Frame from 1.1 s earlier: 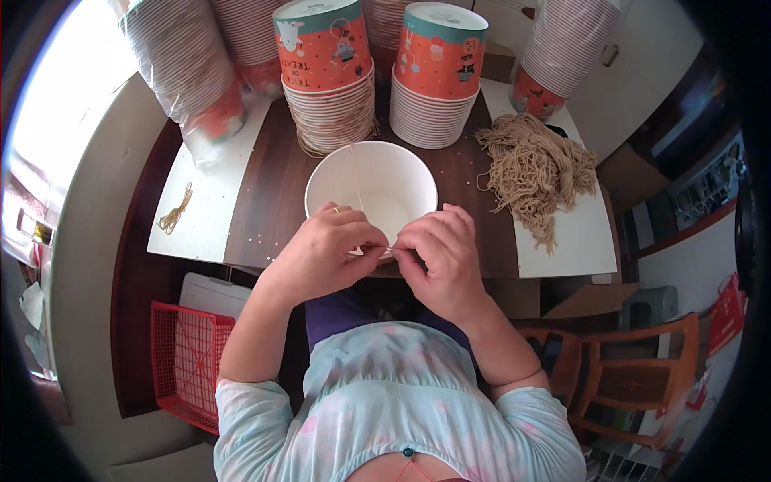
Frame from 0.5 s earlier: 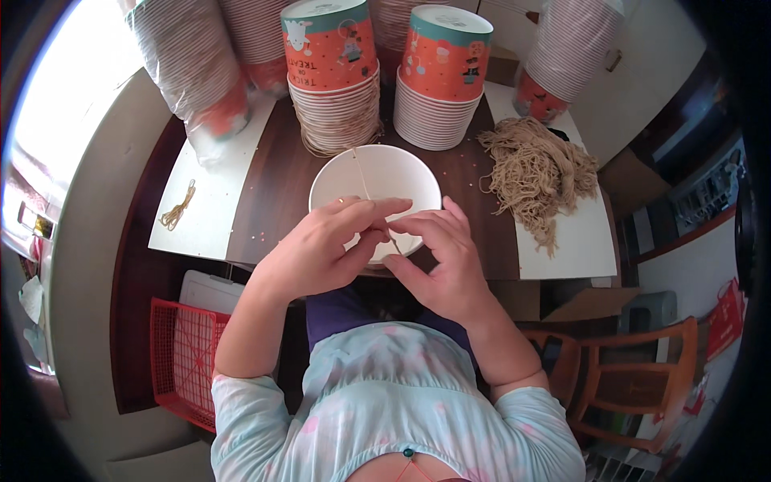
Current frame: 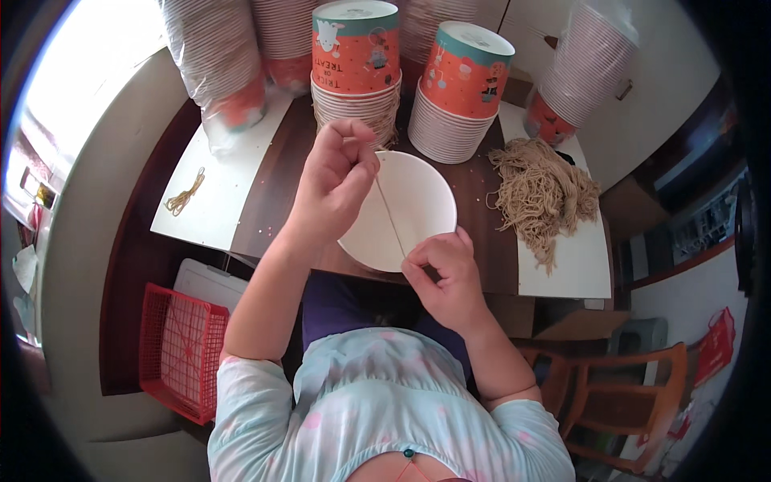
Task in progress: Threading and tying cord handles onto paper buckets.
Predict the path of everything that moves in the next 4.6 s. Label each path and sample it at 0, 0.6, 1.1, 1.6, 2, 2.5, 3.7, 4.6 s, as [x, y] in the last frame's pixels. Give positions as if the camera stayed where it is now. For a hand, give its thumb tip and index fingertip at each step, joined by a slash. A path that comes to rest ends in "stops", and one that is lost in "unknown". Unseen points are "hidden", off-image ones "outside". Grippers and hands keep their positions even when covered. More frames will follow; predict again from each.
orange Halloween paper bucket: [398, 212] [396, 210] [313, 32] [368, 40] [357, 46] stops
orange Halloween paper bucket: [466, 71] [466, 71] [466, 71] [466, 71] [467, 63] outside [410, 192] [410, 192]
tan twine cord: hidden hidden hidden hidden hidden hidden [539, 149] [458, 235]
left hand: [371, 168]/[373, 138] [348, 226]/[348, 190] [302, 76]/[235, 16] [365, 77]/[317, 30] [427, 131]/[397, 78] [460, 111]/[426, 66] [462, 190]/[464, 172] [436, 241]/[437, 261]
right hand: [408, 267]/[416, 269] [429, 167]/[429, 151] [409, 52]/outside [376, 73]/[396, 36] [466, 67]/[486, 51] outside [557, 110]/[549, 125] [485, 208]/[491, 175]

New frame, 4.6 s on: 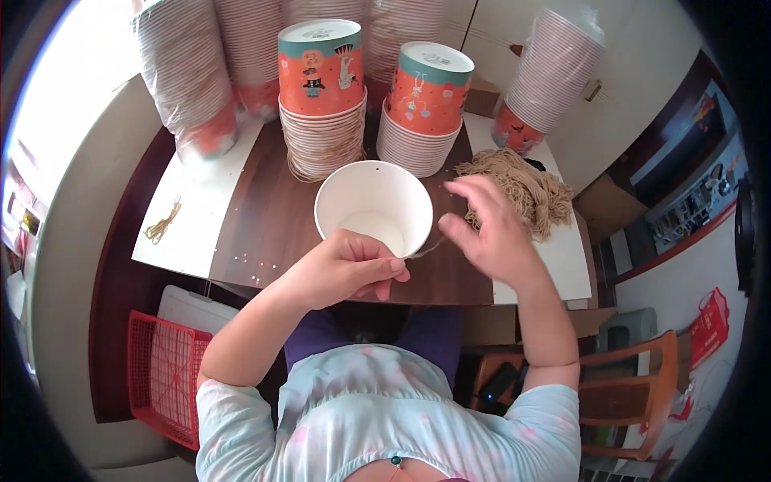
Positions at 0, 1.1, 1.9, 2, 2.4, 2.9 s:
orange Halloween paper bucket: [373, 211] [373, 211] [398, 231] [398, 231] [402, 235] [403, 236]
tan twine cord: [424, 252] [411, 281] [417, 224] [405, 224] [446, 223] [445, 223]
left hand: [402, 259]/[405, 278] [404, 275]/[406, 285] [345, 199]/[350, 180] [345, 213]/[347, 191] [336, 209]/[346, 206] [343, 214]/[352, 210]
right hand: [450, 223]/[455, 190] [418, 277]/[417, 269] [388, 199]/[389, 202] [380, 206]/[383, 212] [361, 213]/[366, 220] [355, 215]/[362, 222]

